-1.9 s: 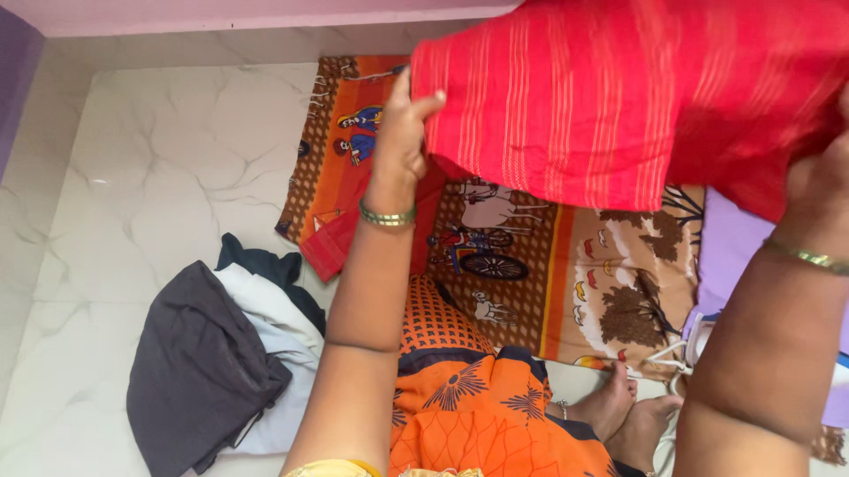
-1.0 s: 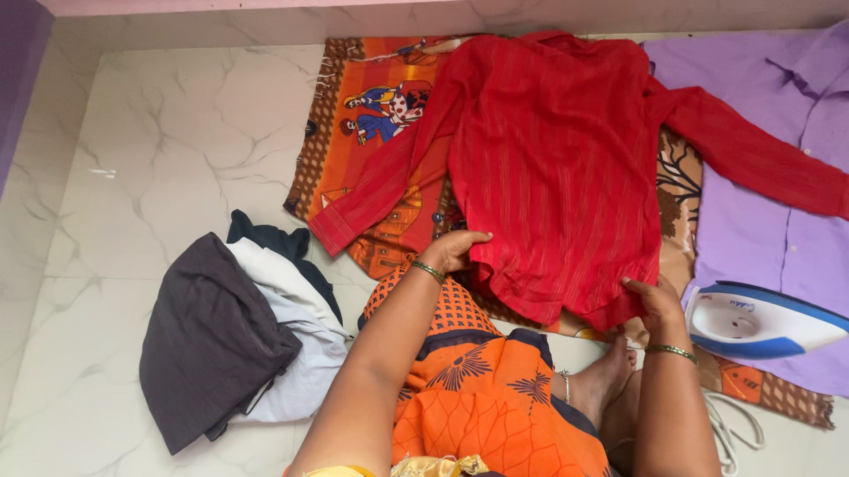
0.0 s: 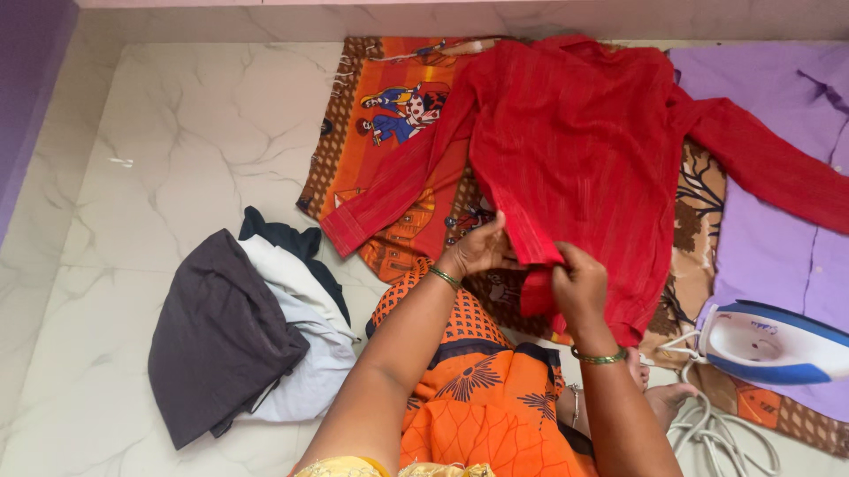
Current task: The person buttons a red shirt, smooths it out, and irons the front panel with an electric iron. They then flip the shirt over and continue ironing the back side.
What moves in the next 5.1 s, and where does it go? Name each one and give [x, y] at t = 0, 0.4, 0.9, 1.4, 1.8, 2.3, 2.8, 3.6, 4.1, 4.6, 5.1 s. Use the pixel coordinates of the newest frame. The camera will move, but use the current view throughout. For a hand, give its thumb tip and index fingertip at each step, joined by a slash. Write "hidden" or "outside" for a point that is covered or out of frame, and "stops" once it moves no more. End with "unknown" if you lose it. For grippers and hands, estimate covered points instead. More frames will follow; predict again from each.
red striped long-sleeve shirt: [573, 166] [647, 251] [469, 175] [563, 259] [551, 283] [559, 273] [563, 279] [617, 309] [632, 386] [592, 156] [543, 208]
left hand: [502, 214]/[531, 227] [520, 208]/[529, 206] [518, 181]/[516, 178] [600, 276]/[600, 264] [539, 241]/[538, 238] [475, 202]/[463, 177] [492, 188]/[492, 182] [514, 266]/[519, 235] [433, 267]/[387, 252] [431, 45]/outside [493, 226]/[468, 206]
right hand: [563, 263]/[559, 240] [788, 328]/[799, 297] [840, 367]/outside [771, 321]/[799, 312] [558, 255]/[579, 222] [746, 233]/[757, 235] [579, 235]/[601, 219] [823, 242]/[815, 248] unknown

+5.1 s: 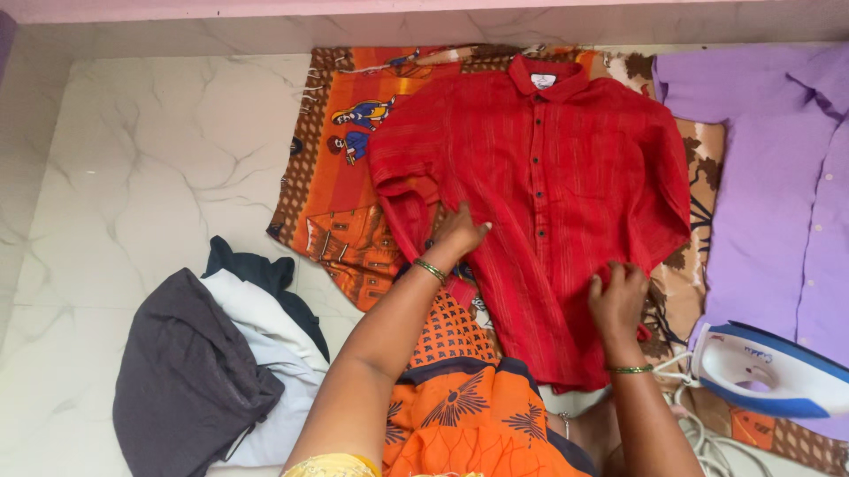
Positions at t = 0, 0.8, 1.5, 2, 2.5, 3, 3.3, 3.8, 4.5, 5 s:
red striped long-sleeve shirt: [541, 205] [551, 205] [547, 207] [643, 88] [548, 185] [542, 192] [529, 192] [530, 192] [530, 193] [537, 191]
left hand: [488, 226]/[461, 204] [521, 277]/[500, 278] [495, 234]/[499, 233] [397, 20]/[394, 1] [463, 227]/[463, 214] [428, 250]/[412, 231] [547, 284]/[524, 249] [568, 290]/[569, 270] [580, 300]/[582, 273] [602, 379]/[626, 331]
right hand: [595, 276]/[611, 261] [656, 307]/[644, 297] [632, 289]/[622, 276] outside [646, 301]/[641, 287] [618, 324]/[616, 313] [578, 295]/[581, 281] [604, 283]/[633, 281] [608, 275]/[639, 262] [781, 257]/[824, 244]

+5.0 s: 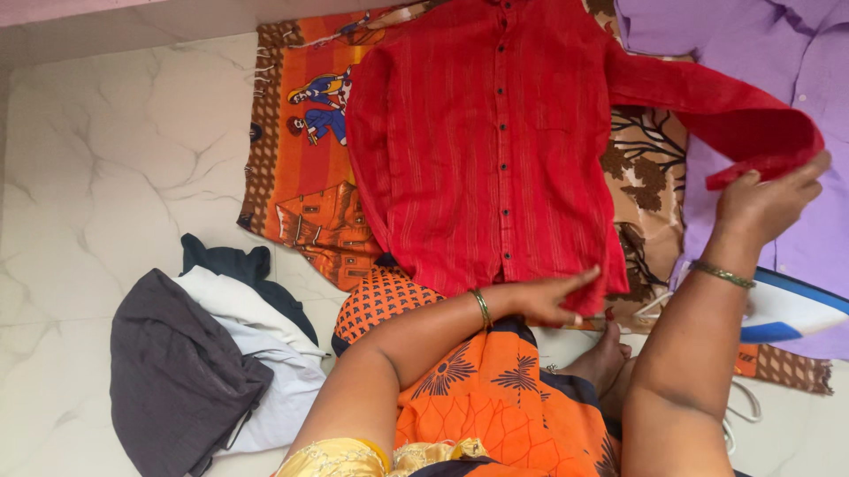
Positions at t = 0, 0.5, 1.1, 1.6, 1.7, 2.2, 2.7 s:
left hand: [576, 323]/[595, 274] [430, 174]/[415, 170] [393, 188]/[385, 186] [371, 178]/[341, 175] [369, 182]/[338, 180] [267, 113]/[260, 107] [404, 160]/[385, 137]
right hand: [738, 184]/[776, 165] [579, 243]/[598, 227] [602, 244]/[615, 233] [587, 251]/[603, 231] [568, 241]/[584, 221] [538, 237]/[552, 215] [537, 240]/[550, 218]

